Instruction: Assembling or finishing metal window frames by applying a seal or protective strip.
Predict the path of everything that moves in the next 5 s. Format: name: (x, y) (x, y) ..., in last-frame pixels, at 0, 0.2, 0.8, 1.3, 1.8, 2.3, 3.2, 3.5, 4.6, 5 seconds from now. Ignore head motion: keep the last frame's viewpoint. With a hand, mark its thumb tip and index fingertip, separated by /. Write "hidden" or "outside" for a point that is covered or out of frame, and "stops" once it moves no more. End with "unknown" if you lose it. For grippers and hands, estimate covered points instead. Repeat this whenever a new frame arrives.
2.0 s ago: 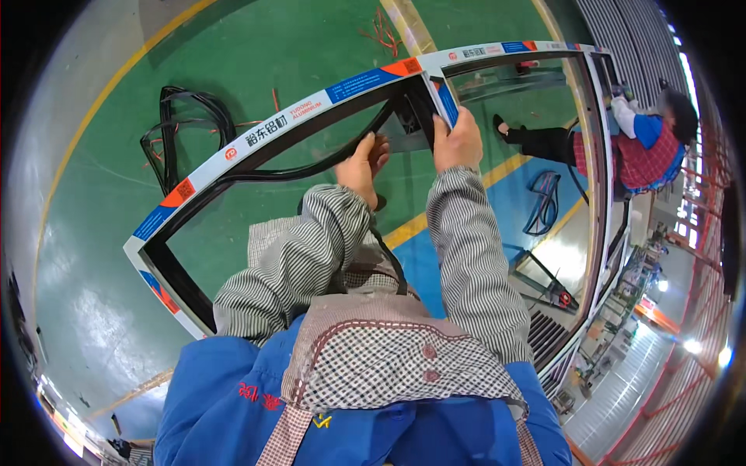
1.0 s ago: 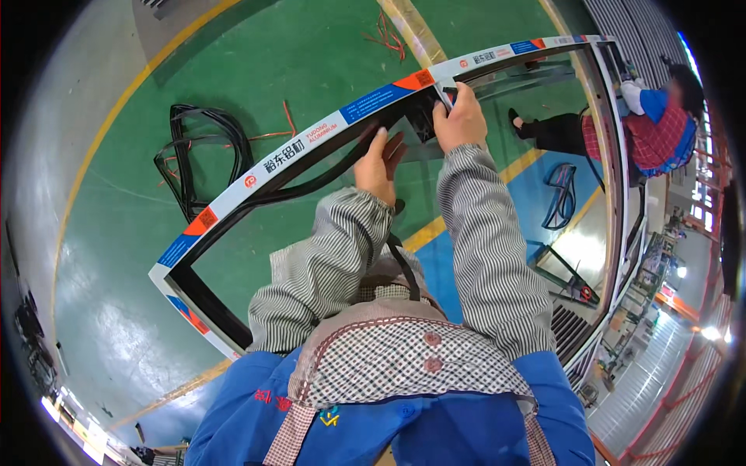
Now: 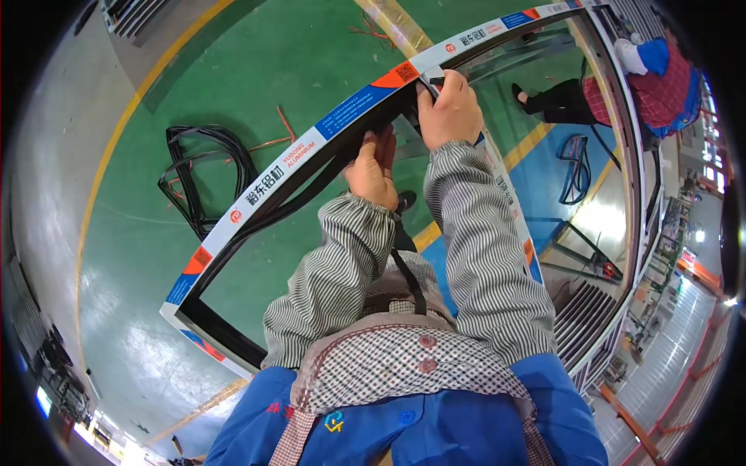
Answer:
red-handled seal roller: hidden hidden (547, 371) (547, 371) hidden hidden hidden hidden (547, 371) (515, 344)
black rubber seal strip: (353, 149) (347, 132) (497, 271) (495, 286) (498, 274) (501, 252) (494, 238) (493, 232) (540, 217) (540, 217)
left hand: (372, 132)/(367, 127) (364, 123)/(362, 120) (439, 213)/(443, 203) (519, 291)/(545, 278) (516, 295)/(544, 282) (524, 286)/(540, 280) (523, 287)/(541, 280) (516, 280)/(542, 282) (520, 301)/(548, 294) (542, 344)/(556, 341)
right hand: (422, 90)/(445, 76) (421, 82)/(443, 72) (453, 292)/(458, 282) (495, 291)/(493, 287) (509, 297)/(506, 295) (518, 283)/(516, 281) (520, 286)/(517, 285) (520, 288)/(514, 287) (543, 374)/(549, 375) (514, 348)/(516, 345)

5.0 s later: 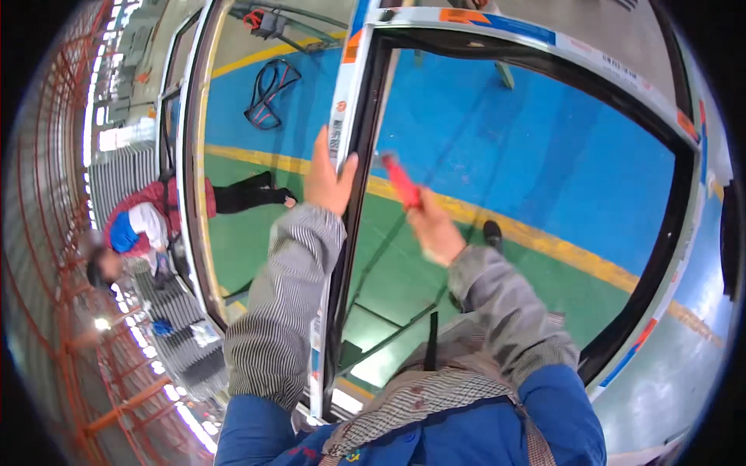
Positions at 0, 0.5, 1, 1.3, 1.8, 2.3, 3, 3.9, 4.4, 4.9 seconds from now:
red-handled seal roller: (406, 190) (385, 105) (384, 128) (395, 88) (373, 209) (369, 223) (385, 243) (345, 314) (351, 266) (353, 247)
left hand: (352, 160)/(321, 131) (350, 119)/(331, 95) (347, 121)/(326, 96) (349, 120)/(327, 95) (350, 113)/(329, 92) (338, 232)/(315, 205) (335, 213)/(310, 192) (329, 262)/(303, 235) (334, 261)/(309, 232) (336, 253)/(308, 225)
right hand: (406, 208)/(404, 191) (380, 130)/(387, 133) (384, 129)/(390, 139) (385, 97)/(393, 111) (373, 206)/(379, 205) (367, 226)/(374, 230) (378, 257)/(380, 258) (350, 327)/(356, 326) (351, 293)/(356, 293) (349, 245)/(352, 246)

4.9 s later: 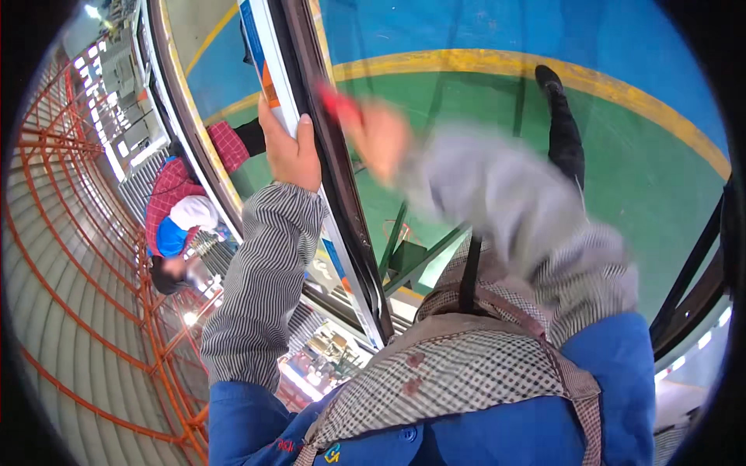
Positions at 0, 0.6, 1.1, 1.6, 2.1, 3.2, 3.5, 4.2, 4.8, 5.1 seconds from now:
red-handled seal roller: (342, 108) (375, 175) (369, 9) outside outside (401, 236) (393, 232) (386, 235) stops
black rubber seal strip: (323, 134) (323, 134) (323, 134) (323, 134) (323, 134) (372, 126) (362, 120) (352, 128) (358, 141) (360, 148)
left hand: (305, 115)/(264, 95) (312, 149)/(311, 121) (328, 161)/(314, 130) (340, 170)/(319, 144) (388, 194)/(345, 182) (382, 223)/(397, 222) (376, 218)/(388, 217) (372, 217)/(380, 219) (377, 220)/(385, 222) (375, 223)/(385, 223)
right hand: (331, 105)/(344, 110) (374, 180)/(392, 183) (367, 39)/(382, 49) outside outside (372, 186)/(336, 206) (358, 191)/(338, 197) (366, 184)/(338, 203) (371, 183)/(335, 215) (364, 206)/(344, 209)

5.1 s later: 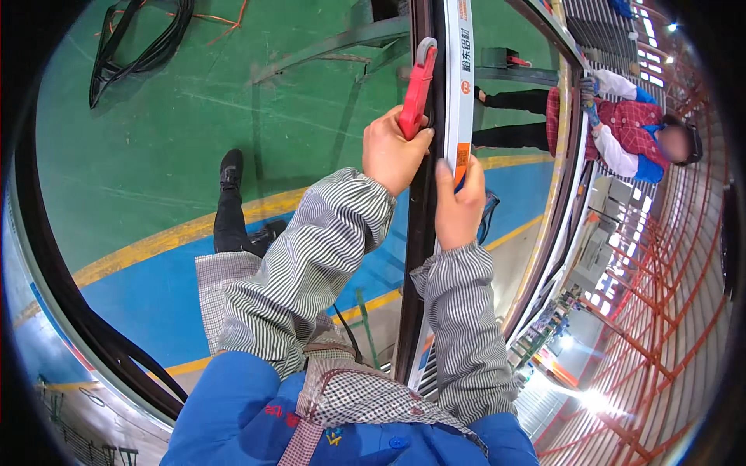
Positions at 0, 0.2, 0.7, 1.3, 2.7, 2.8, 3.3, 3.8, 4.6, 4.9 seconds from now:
red-handled seal roller: (415, 101) (417, 101) (425, 96) (430, 109) (443, 59) (449, 58) (410, 42) (433, 85) outside (440, 50)
black rubber seal strip: (430, 151) (432, 151) (438, 151) (451, 152) (469, 129) (472, 129) (501, 99) stops
left hand: (430, 133)/(420, 123) (430, 133)/(421, 124) (432, 133)/(423, 123) (426, 134)/(413, 122) (447, 102)/(436, 90) (450, 99)/(439, 88) (417, 59)/(399, 62) (431, 100)/(412, 106) (434, 18)/(414, 26) (440, 43)/(424, 51)
right hand: (436, 165)/(458, 153) (443, 161)/(460, 156) (430, 158)/(467, 146) (434, 135)/(471, 137) (440, 110)/(485, 99) (444, 109)/(486, 98) (453, 94)/(491, 85) (468, 44)/(487, 39) (489, 44)/(493, 50) (504, 41)/(499, 46)

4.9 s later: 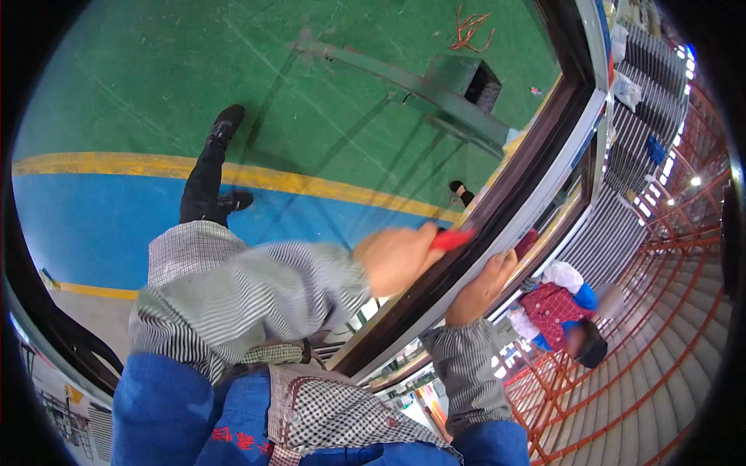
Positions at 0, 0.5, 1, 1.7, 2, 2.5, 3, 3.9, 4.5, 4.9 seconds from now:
red-handled seal roller: (448, 240) (520, 152) (430, 268) (383, 318) (411, 290) (490, 209) (518, 179) (452, 251) (486, 210) (471, 238)
black rubber seal strip: (481, 242) (481, 242) (481, 242) (481, 242) (481, 242) (481, 242) (495, 206) (490, 216) stops
left hand: (452, 238)/(436, 226) (522, 148)/(501, 137) (425, 274)/(411, 263) (378, 327)/(366, 316) (401, 308)/(388, 297) (482, 223)/(460, 215) (508, 202)/(500, 186) (448, 260)/(433, 253) (483, 227)/(465, 218) (476, 233)/(458, 224)
right hand: (502, 255)/(498, 242) (508, 246)/(507, 233) (531, 235)/(519, 219) (447, 282)/(479, 267) (455, 279)/(479, 265) (500, 254)/(508, 236) (489, 234)/(509, 226) (510, 236)/(502, 219) (519, 235)/(503, 219) (518, 234)/(503, 220)

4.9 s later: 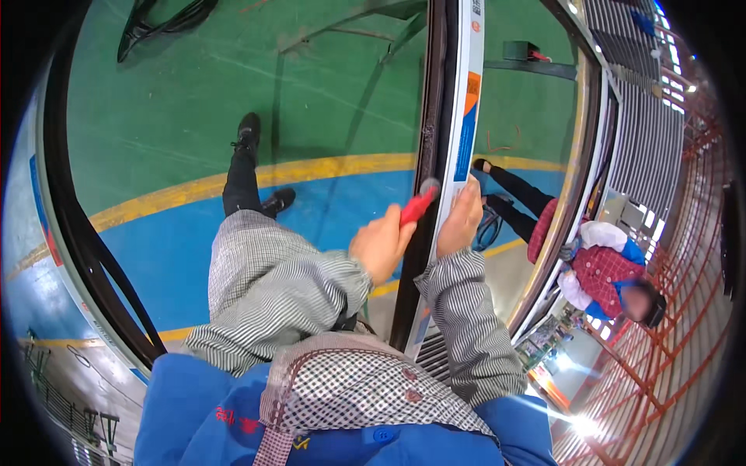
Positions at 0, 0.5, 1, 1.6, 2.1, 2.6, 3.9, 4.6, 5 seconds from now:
red-handled seal roller: (415, 209) (408, 122) (430, 164) (438, 128) (436, 104) (445, 8) (396, 131) (402, 21) (390, 55)
left hand: (415, 200)/(397, 199) (407, 140)/(400, 131) (425, 183)/(413, 175) (434, 144)/(422, 139) (433, 119)/(415, 115) (447, 23)/(433, 32) (390, 146)/(375, 138) (404, 42)/(385, 45) (392, 64)/(375, 66)
right hand: (471, 182)/(455, 172) (472, 121)/(482, 110) (476, 76)/(487, 68) (503, 70)/(486, 71) (504, 77)/(487, 76) (494, 85)/(491, 87) (442, 108)/(443, 100) (433, 104)/(435, 101) (426, 117)/(434, 107)

